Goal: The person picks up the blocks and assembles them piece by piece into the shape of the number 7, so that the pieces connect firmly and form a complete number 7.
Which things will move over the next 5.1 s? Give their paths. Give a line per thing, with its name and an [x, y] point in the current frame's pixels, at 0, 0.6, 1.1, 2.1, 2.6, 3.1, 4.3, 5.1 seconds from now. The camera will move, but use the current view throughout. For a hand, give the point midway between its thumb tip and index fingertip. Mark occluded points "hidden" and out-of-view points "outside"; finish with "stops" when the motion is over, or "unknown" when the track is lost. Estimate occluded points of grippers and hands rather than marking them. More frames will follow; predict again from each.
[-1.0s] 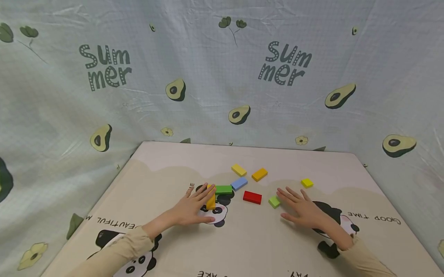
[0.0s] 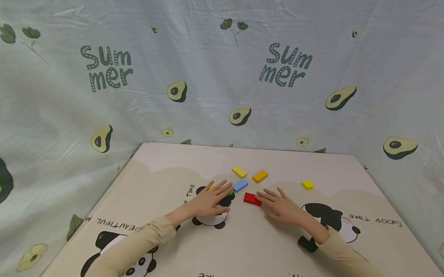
red rectangular block: [253, 199] [253, 199] [252, 199] [252, 201] [252, 202] [252, 202] [261, 208] [280, 209]
right hand: [257, 205] [252, 204] [254, 203] [251, 203] [248, 202] [250, 204] [256, 208] [274, 209]

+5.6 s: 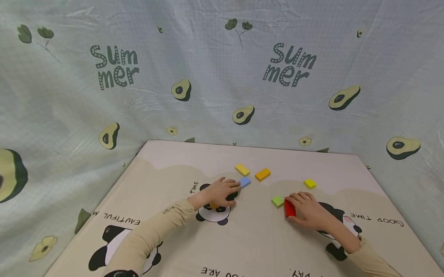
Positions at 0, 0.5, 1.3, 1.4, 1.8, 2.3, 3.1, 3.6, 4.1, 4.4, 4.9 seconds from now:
right hand: [284, 208] [285, 209] [288, 211] [288, 211] [289, 210] [292, 214] stops

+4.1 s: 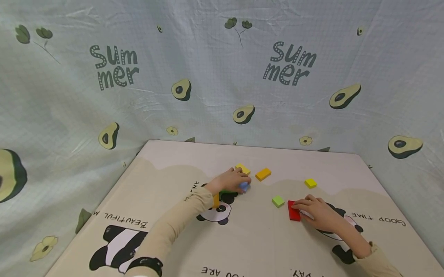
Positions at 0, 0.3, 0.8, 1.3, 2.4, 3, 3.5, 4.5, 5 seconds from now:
light blue rectangular block: [245, 185] [246, 186] [249, 187] [260, 186] [282, 188] [288, 191] [289, 193] stops
left hand: [244, 188] [244, 189] [248, 188] [258, 188] [281, 190] [287, 192] [289, 195] stops

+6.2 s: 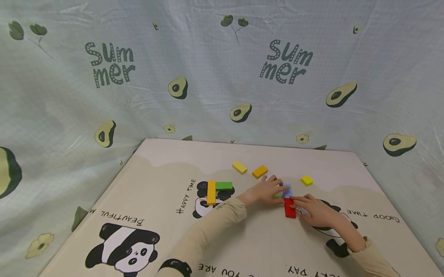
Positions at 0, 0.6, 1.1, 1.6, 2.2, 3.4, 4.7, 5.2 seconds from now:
left hand: [284, 196] [271, 188] [261, 182] [255, 175] stops

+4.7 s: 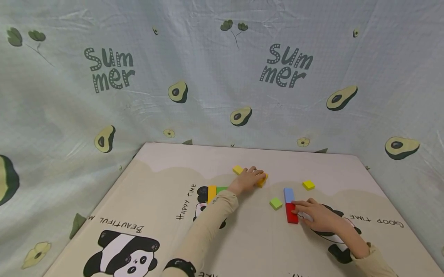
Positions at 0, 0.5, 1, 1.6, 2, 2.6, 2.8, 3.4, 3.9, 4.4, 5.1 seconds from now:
orange rectangular block: [263, 180] [262, 180] [261, 181] [267, 182] [274, 184] [280, 184] [283, 183] [285, 179] [283, 181] stops
left hand: [258, 180] [258, 180] [259, 180] [265, 183] [271, 186] [278, 187] [280, 185] [282, 183] [281, 184] [279, 185] [275, 189]

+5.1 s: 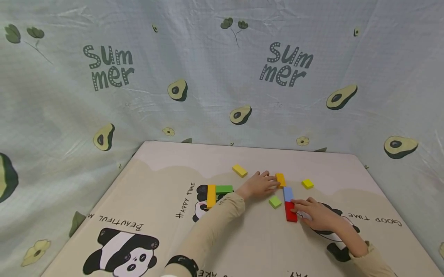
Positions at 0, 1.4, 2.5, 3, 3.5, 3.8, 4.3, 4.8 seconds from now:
right hand: [294, 216] [293, 217] [294, 216] [293, 214] [292, 211] [290, 208] [285, 209] [277, 208]

